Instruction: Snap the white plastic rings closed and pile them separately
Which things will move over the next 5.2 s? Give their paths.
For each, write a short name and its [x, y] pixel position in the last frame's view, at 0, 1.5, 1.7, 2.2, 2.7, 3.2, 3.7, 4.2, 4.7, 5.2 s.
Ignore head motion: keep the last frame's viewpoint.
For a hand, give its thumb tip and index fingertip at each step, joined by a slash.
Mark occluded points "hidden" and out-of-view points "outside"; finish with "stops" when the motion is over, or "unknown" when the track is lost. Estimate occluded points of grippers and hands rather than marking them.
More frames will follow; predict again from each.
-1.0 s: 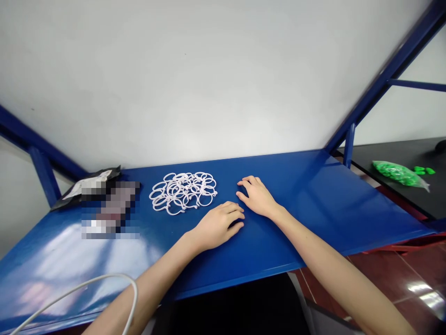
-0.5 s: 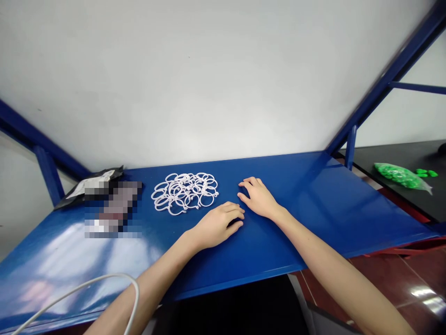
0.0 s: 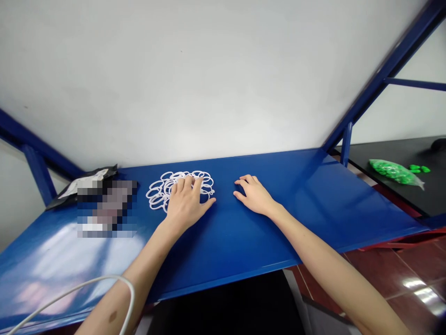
white plastic ring: [205, 196] [219, 200] [220, 198] [224, 197] [224, 198] [246, 178] [270, 178] stops
white plastic ring: hidden hidden hidden hidden hidden hidden [216, 188] [220, 193] [219, 192] [228, 183]
left hand: [211, 197]/[202, 178] [223, 204]/[224, 192] [222, 199]/[222, 191] [219, 192]/[220, 191] [219, 198]/[220, 202] [204, 189]/[208, 179] [203, 190]/[205, 189] [204, 190]/[207, 178] [209, 186]/[210, 185] [201, 190]/[203, 189]
right hand: [235, 191]/[235, 183] [223, 196]/[221, 193] [224, 195]/[221, 192] [224, 191]/[221, 191] [224, 199]/[223, 204] [242, 179]/[242, 180] [238, 183]/[239, 177] [226, 195]/[225, 194] [225, 197]/[223, 197] [235, 187]/[231, 184]

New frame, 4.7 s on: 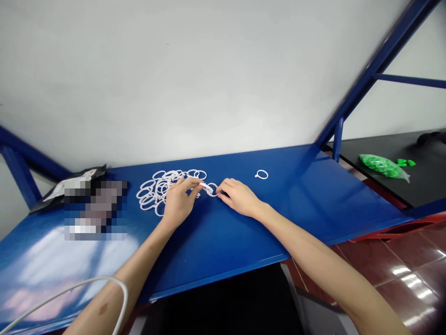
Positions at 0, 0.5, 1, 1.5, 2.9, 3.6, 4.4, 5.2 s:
white plastic ring: [212, 190] [222, 180] [214, 189] [214, 192] [255, 170] stops
white plastic ring: hidden hidden hidden hidden [204, 188] [218, 195] [214, 199] [254, 169]
left hand: [202, 184]/[203, 183] [195, 188]/[197, 187] [213, 194]/[214, 192] [215, 191]/[214, 189] [205, 192]/[205, 193] [212, 193]/[212, 192] [209, 197]/[211, 201] [198, 180]/[197, 182]
right hand: [219, 195]/[217, 194] [229, 185]/[225, 181] [219, 191]/[216, 188] [217, 190]/[215, 186] [245, 174]/[247, 167] [219, 191]/[216, 191] [215, 199]/[215, 203] [238, 173]/[239, 168]

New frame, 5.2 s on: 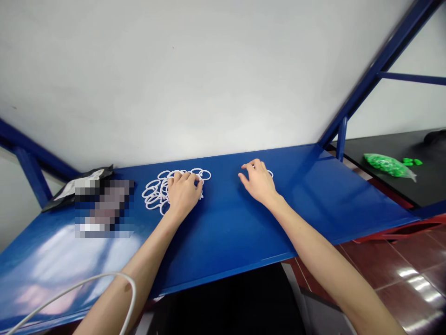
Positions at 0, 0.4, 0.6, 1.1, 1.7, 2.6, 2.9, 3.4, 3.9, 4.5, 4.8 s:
white plastic ring: [205, 175] [208, 175] [207, 175] [217, 186] [215, 191] [219, 197] [248, 167] [254, 168] stops
white plastic ring: hidden hidden hidden hidden hidden hidden hidden hidden [212, 185] [217, 193] [217, 195]
left hand: [201, 180]/[200, 182] [203, 183]/[207, 183] [203, 184]/[207, 183] [201, 183]/[206, 179] [212, 186]/[211, 185] [217, 195]/[219, 195] [187, 188]/[199, 184] [193, 189]/[200, 187] [209, 192]/[213, 189] [216, 191]/[216, 193] [217, 194]/[216, 195]
right hand: [241, 173]/[242, 168] [222, 190]/[211, 179] [221, 191]/[208, 179] [216, 191]/[217, 192] [216, 185]/[213, 185] [219, 197]/[220, 198] [244, 172]/[244, 172] [232, 183]/[233, 180] [222, 192]/[217, 184] [220, 192]/[218, 195] [218, 196]/[218, 199]

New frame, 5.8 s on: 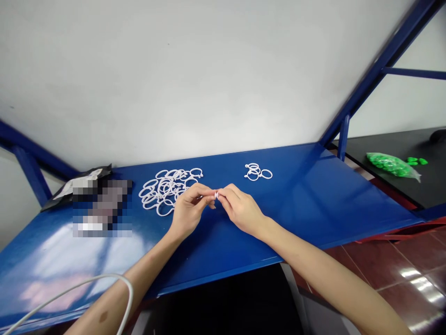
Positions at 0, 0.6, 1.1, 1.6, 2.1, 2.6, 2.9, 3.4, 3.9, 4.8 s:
white plastic ring: [217, 195] [219, 190] [254, 170] hidden hidden hidden hidden hidden hidden hidden
white plastic ring: hidden hidden [198, 195] [221, 196] [218, 196] [218, 196] [251, 172] hidden hidden hidden
white plastic ring: hidden hidden hidden hidden hidden hidden [192, 183] [221, 191] [222, 199] [220, 197]
left hand: [216, 195]/[216, 195] [209, 191]/[217, 190] [196, 199]/[198, 199] [217, 196]/[216, 196] [213, 197]/[217, 198] [214, 196]/[218, 195] [199, 189]/[197, 187] [214, 197]/[221, 199] [209, 196]/[220, 194] [217, 196]/[218, 194]
right hand: [220, 197]/[215, 195] [220, 191]/[219, 191] [250, 171]/[249, 170] [220, 196]/[218, 194] [220, 198]/[217, 199] [220, 198]/[218, 197] [248, 173]/[249, 172] [224, 196]/[219, 191] [224, 192]/[225, 193] [221, 193]/[220, 197]

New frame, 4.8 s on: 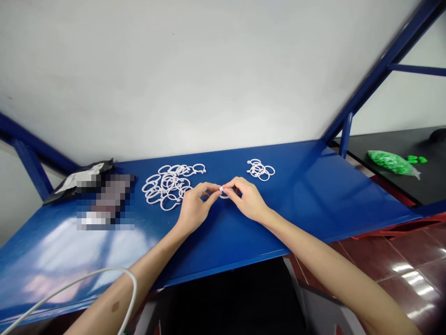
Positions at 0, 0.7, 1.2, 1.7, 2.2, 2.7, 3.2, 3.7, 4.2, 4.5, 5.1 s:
white plastic ring: [199, 167] [199, 167] [214, 176] [222, 194] [222, 199] [228, 183] [260, 166] hidden hidden hidden hidden
white plastic ring: hidden hidden hidden hidden hidden hidden [191, 195] [221, 192] [221, 197] [221, 200] [254, 162]
left hand: [221, 191]/[221, 190] [216, 186]/[219, 185] [216, 180]/[217, 180] [218, 187]/[217, 187] [220, 194]/[221, 197] [201, 190]/[215, 189] [187, 197]/[196, 196] [218, 194]/[219, 190] [220, 193]/[221, 190] [222, 198]/[222, 199] [184, 188]/[190, 180]
right hand: [225, 189]/[223, 192] [226, 186]/[226, 189] [243, 172]/[240, 170] [224, 189]/[223, 190] [224, 196]/[223, 200] [227, 186]/[227, 187] [259, 163]/[258, 164] [221, 194]/[219, 193] [223, 194]/[222, 196] [223, 198]/[223, 203] [254, 163]/[252, 163]

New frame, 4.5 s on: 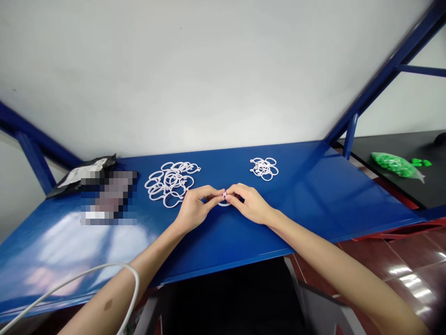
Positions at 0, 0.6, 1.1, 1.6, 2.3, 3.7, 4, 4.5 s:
white plastic ring: [224, 198] [258, 162] hidden hidden hidden hidden hidden hidden
white plastic ring: hidden [188, 182] [205, 181] [224, 190] [223, 197] [249, 166] [246, 167] [246, 167]
white plastic ring: hidden hidden hidden hidden hidden hidden [207, 178] [223, 193]
left hand: [225, 197]/[225, 197] [186, 185]/[193, 178] [204, 186]/[205, 188] [222, 191]/[218, 189] [221, 195]/[222, 197] [183, 172]/[186, 169] [205, 180]/[207, 178] [221, 191]/[221, 191]
right hand: [226, 196]/[226, 201] [257, 163]/[255, 162] [245, 173]/[240, 168] [225, 190]/[225, 191] [225, 194]/[223, 197] [251, 167]/[249, 162] [232, 185]/[227, 176] [226, 192]/[222, 194]

